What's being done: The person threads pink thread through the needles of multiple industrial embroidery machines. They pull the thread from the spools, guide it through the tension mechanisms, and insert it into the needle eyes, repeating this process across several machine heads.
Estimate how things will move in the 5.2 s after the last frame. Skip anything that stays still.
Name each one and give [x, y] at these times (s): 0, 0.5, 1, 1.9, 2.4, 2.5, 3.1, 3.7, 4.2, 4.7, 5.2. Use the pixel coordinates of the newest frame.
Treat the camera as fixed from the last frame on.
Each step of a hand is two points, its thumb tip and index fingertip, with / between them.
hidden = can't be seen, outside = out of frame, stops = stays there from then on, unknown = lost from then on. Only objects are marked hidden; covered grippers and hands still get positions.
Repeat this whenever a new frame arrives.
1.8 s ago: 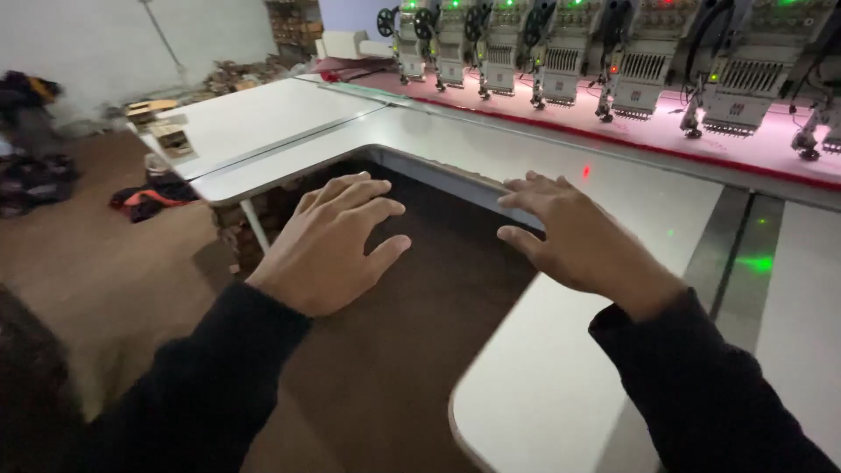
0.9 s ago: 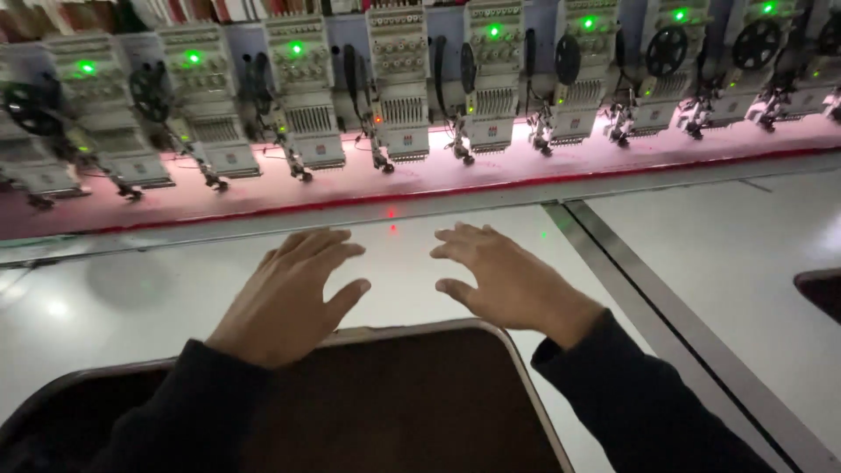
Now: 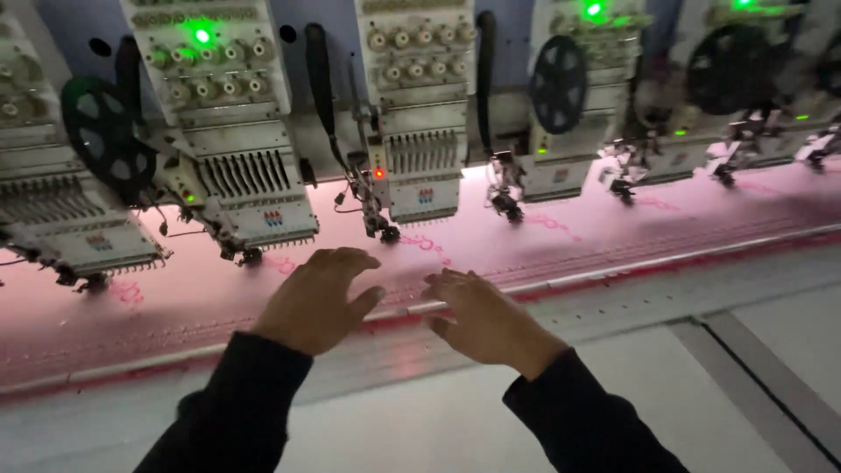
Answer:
pink embroidery thread: hidden hidden hidden [405, 195] [408, 156] [409, 157] [405, 170] [352, 38] hidden hidden hidden
left hand: [381, 290]/[376, 268] [382, 229]/[382, 222] [393, 198]/[391, 188] [394, 179]/[406, 179] [402, 183]/[409, 189] [401, 183]/[408, 187] [391, 190]/[400, 196] [336, 19]/[338, 52] outside outside outside
right hand: [428, 321]/[420, 297] [395, 237]/[398, 232] [406, 194]/[406, 193] [414, 201]/[412, 200] [416, 132]/[406, 126] [412, 136]/[403, 126] [424, 155]/[409, 159] [389, 26]/[370, 18] outside outside outside

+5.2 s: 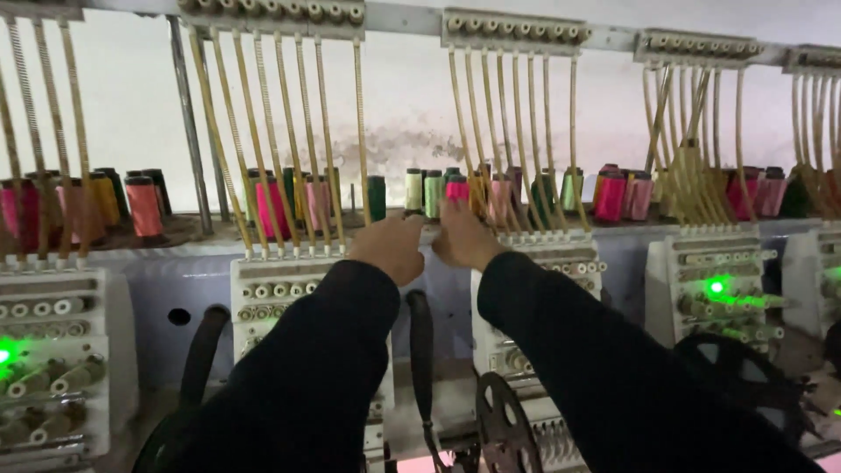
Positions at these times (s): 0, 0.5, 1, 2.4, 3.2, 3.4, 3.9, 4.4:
left hand: [414, 250]/[412, 243] [403, 241]/[410, 232] [402, 240]/[411, 243] outside outside outside outside outside
right hand: [439, 241]/[450, 217] [447, 190]/[468, 159] [433, 191]/[443, 223] outside outside outside outside outside

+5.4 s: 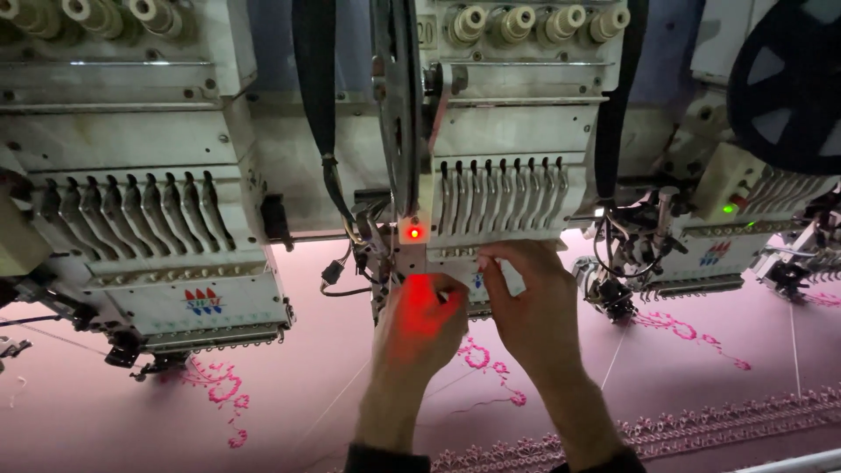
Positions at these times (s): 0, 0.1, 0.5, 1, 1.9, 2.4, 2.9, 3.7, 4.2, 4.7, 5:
pink embroidery thread: [472, 273] [474, 299] [459, 284] [473, 259] [472, 270] [462, 324] [440, 336] [467, 307] [460, 319] [442, 339] [451, 350]
left hand: [460, 308]/[471, 319] [470, 361]/[473, 371] [426, 331]/[438, 337] [458, 264]/[462, 268] [470, 266]/[456, 290] [459, 347]/[448, 356] [431, 296]/[442, 330] [460, 326]/[478, 330] [454, 333]/[466, 340] [441, 337]/[441, 359] [458, 344]/[456, 370]
right hand: [488, 260]/[480, 250] [487, 260]/[479, 254] [486, 261]/[481, 254] [489, 263]/[484, 257] [479, 264]/[477, 258] [466, 312]/[454, 309] [451, 375]/[448, 385] [470, 285]/[461, 275] [466, 304]/[457, 298] [460, 355]/[442, 343] [466, 362]/[447, 355]

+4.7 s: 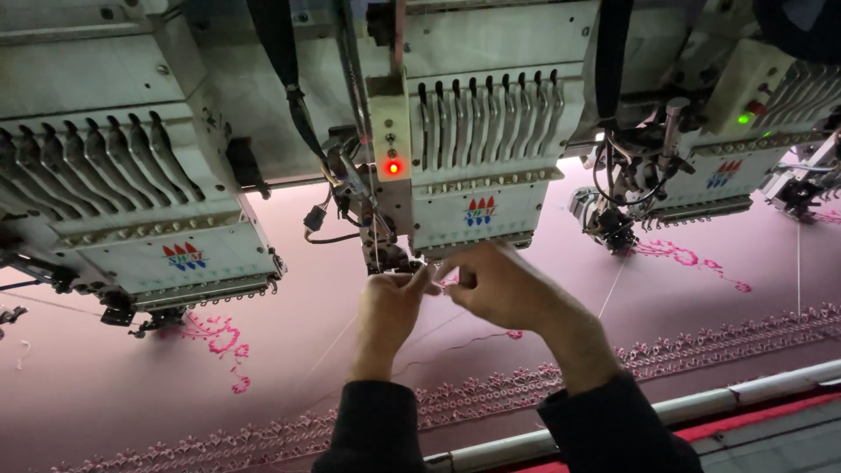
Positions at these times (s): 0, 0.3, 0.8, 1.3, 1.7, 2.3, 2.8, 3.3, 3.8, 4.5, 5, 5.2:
pink embroidery thread: [435, 280] [444, 290] [449, 277] [456, 254] [455, 251] [448, 257] [457, 255] [454, 257] [438, 274] [456, 289] [454, 277] [453, 279]
left hand: [434, 278]/[436, 299] [450, 283]/[450, 309] [448, 289]/[442, 285] [443, 283]/[444, 282] [445, 264]/[448, 269] [445, 259]/[445, 268] [450, 261]/[443, 270] [445, 261]/[444, 274] [433, 291]/[438, 297] [435, 285]/[443, 287] [439, 283]/[444, 268] [439, 285]/[447, 269]
right hand: [452, 293]/[434, 283] [459, 300]/[440, 295] [460, 271]/[451, 264] [469, 236]/[463, 227] [466, 236]/[462, 232] [460, 249]/[456, 246] [466, 242]/[462, 240] [464, 249]/[459, 250] [447, 268]/[435, 260] [477, 287]/[474, 275] [467, 283]/[461, 277] [468, 287]/[462, 277]

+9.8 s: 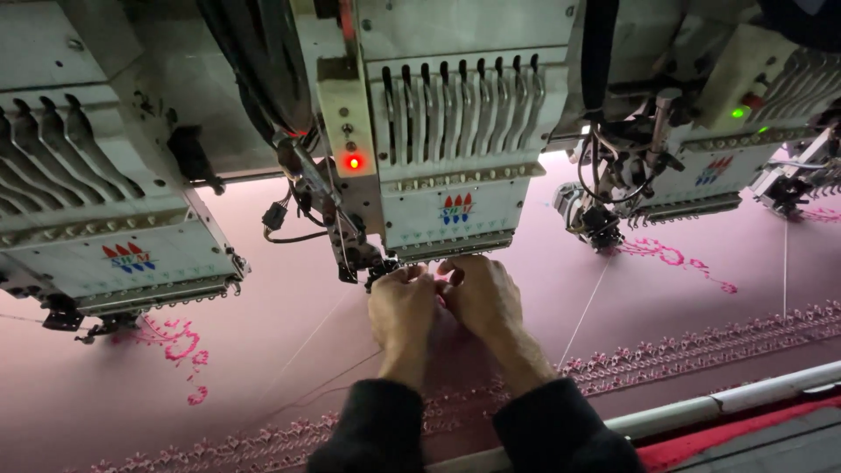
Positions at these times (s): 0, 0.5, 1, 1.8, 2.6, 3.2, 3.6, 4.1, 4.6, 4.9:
pink embroidery thread: [434, 275] [411, 287] [403, 291] [437, 285] [430, 280] [441, 289] [445, 289] [450, 295] [429, 279] [447, 311]
left hand: [428, 277]/[424, 271] [386, 284]/[395, 291] [364, 290]/[370, 295] [415, 272]/[435, 253] [415, 282]/[418, 284] [426, 284]/[437, 273] [428, 287]/[440, 276] [447, 314]/[461, 304] [408, 279]/[429, 275] [441, 318]/[456, 325]
right hand: [444, 287]/[439, 275] [439, 285]/[438, 279] [442, 290]/[439, 283] [454, 289]/[450, 281] [449, 286]/[449, 280] [450, 299]/[441, 294] [460, 297]/[457, 298] [458, 259]/[436, 251] [445, 272]/[432, 269] [441, 269]/[418, 273]

